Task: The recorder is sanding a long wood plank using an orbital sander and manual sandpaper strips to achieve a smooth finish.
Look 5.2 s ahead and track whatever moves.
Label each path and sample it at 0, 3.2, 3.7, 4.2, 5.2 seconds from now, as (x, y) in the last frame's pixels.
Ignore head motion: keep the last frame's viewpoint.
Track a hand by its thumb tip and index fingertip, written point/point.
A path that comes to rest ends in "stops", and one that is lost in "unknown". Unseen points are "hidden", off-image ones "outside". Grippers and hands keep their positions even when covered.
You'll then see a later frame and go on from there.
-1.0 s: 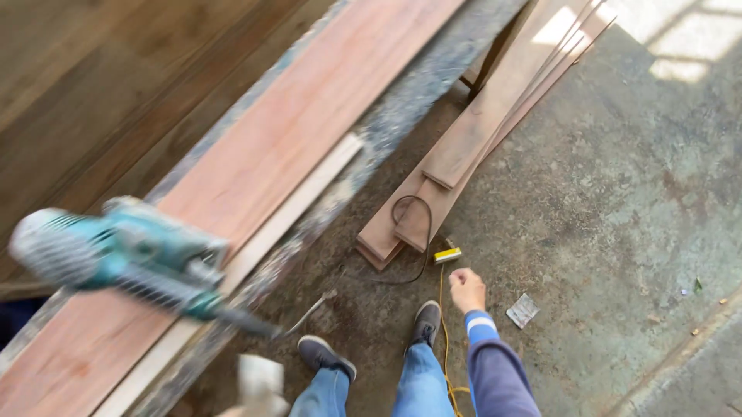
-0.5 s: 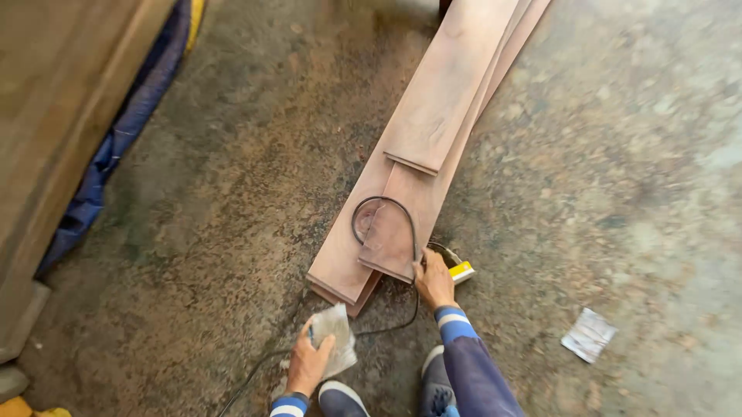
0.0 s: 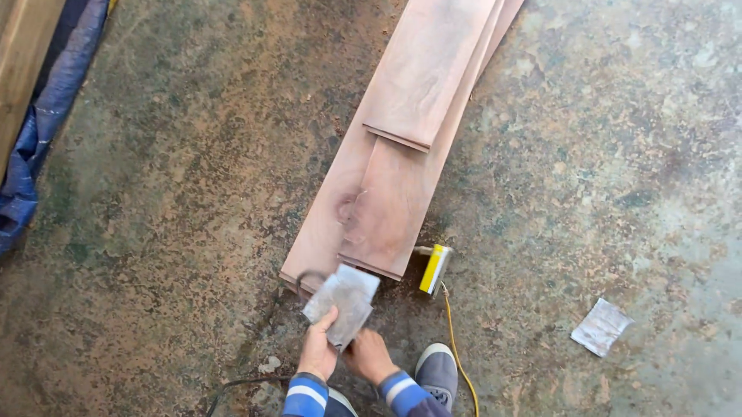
stack of worn sandpaper sheets: (343, 303) outside outside outside hidden
left hand: (331, 309)/(340, 303) outside outside outside unknown

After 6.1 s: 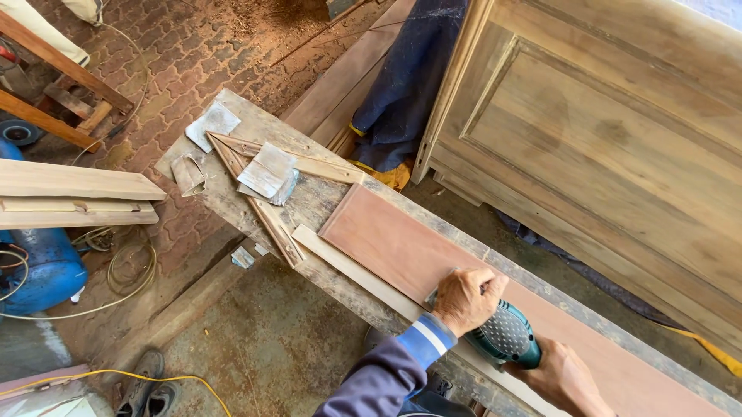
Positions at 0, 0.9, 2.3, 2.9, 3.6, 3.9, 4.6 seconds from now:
teal orbital sander: (496, 331) (346, 233) (666, 380) (591, 318) (530, 275) (511, 260) (458, 232)
left hand: (506, 276)/(490, 291) (323, 169)/(326, 182) (729, 342)/(697, 343) (622, 265)/(601, 270) (532, 212)/(520, 222) (510, 199)/(500, 209) (442, 165)/(436, 179)
right hand: (508, 366)/(522, 358) (360, 257)/(370, 244) outside/(692, 413) (609, 357)/(626, 357) (544, 307)/(559, 306) (523, 295)/(537, 291) (460, 259)/(472, 248)

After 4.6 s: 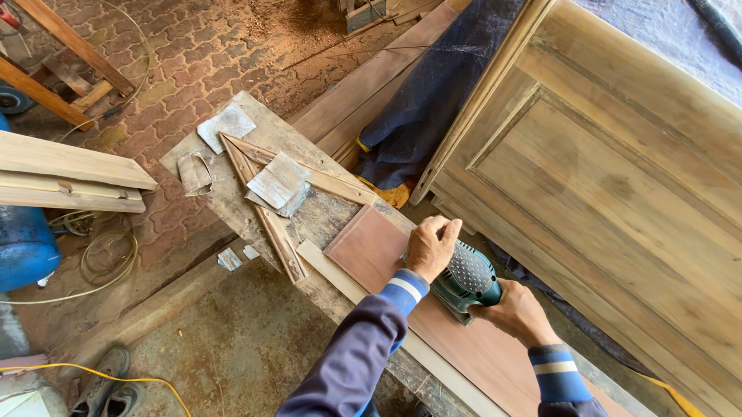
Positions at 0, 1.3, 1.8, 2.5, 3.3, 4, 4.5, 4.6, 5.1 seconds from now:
teal orbital sander: (463, 276) (360, 213) (396, 263) outside outside outside (636, 401) (623, 395) (574, 364)
left hand: (458, 220)/(449, 231) (329, 162)/(350, 169) (365, 214)/(380, 215) outside outside (682, 413)/(669, 389) (625, 373)/(614, 351) (611, 366)/(603, 346) (562, 333)/(557, 314)
right hand: (471, 311)/(482, 299) (379, 248)/(388, 235) (423, 302)/(430, 288) outside outside outside outside/(654, 412) outside/(642, 407) (595, 405)/(598, 386)

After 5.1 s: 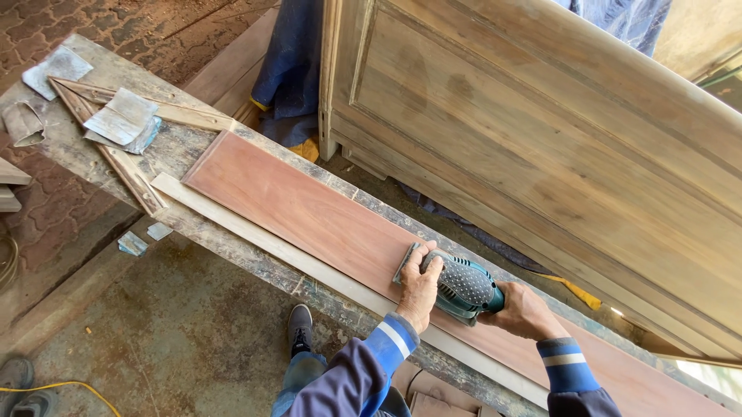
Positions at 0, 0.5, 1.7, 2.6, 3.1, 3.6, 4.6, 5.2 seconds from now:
teal orbital sander: (458, 286) (425, 273) (338, 227) (270, 194) (248, 175) (234, 166) (217, 185) (447, 294)
left hand: (439, 257)/(438, 244) (403, 244)/(404, 231) (310, 196)/(317, 185) (245, 164)/(254, 154) (222, 148)/(233, 139) (202, 137)/(214, 128) (169, 148)/(195, 156) (424, 257)/(432, 257)
right hand: (480, 320)/(485, 304) (447, 307)/(452, 293) (357, 260)/(366, 244) (284, 226)/(300, 212) (264, 206)/(281, 199) (255, 198)/(267, 186) (242, 216)/(249, 207) (463, 332)/(472, 324)

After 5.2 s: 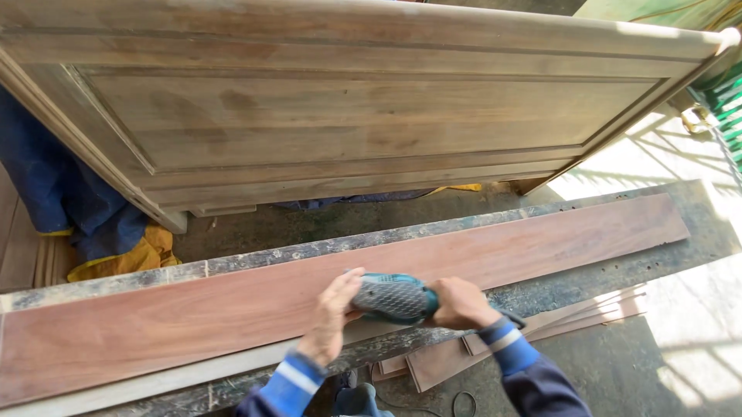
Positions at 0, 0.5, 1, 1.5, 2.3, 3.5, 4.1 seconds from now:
teal orbital sander: (392, 299) (468, 291) (453, 296) (425, 307) (366, 317) (246, 330) (173, 339)
left hand: (353, 283)/(361, 272) (447, 279)/(442, 269) (433, 293)/(427, 276) (402, 302)/(398, 283) (336, 311)/(335, 292) (194, 327)/(199, 305) (109, 337)/(122, 311)
right hand: (422, 323)/(425, 309) (501, 311)/(494, 289) (485, 316)/(479, 293) (456, 328)/(460, 308) (399, 336)/(403, 318) (282, 349)/(285, 324) (213, 359)/(215, 327)

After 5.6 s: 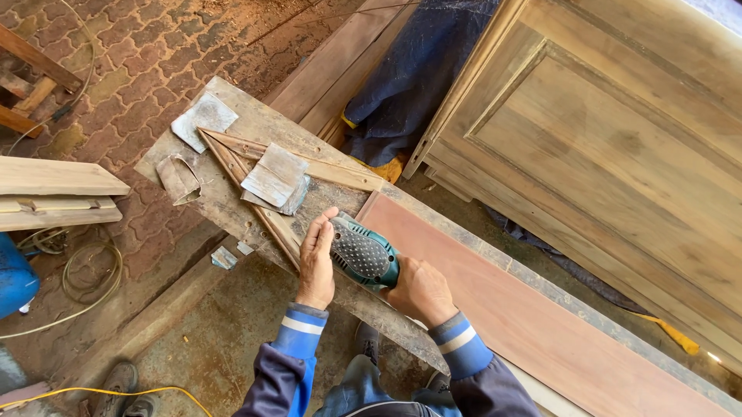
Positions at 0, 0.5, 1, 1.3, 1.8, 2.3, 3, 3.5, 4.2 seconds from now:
teal orbital sander: (362, 253) (362, 258) (615, 360) outside outside outside outside (630, 382) (543, 325)
left hand: (326, 223)/(337, 210) (327, 235)/(337, 216) (590, 327)/(593, 311) outside/(734, 391) outside outside (682, 407)/(668, 373) (624, 356)/(610, 332) (525, 292)/(520, 273)
right hand: (384, 287)/(395, 275) (388, 296)/(399, 278) (637, 407)/(639, 386) outside outside outside outside outside/(654, 410) (563, 362)/(569, 351)

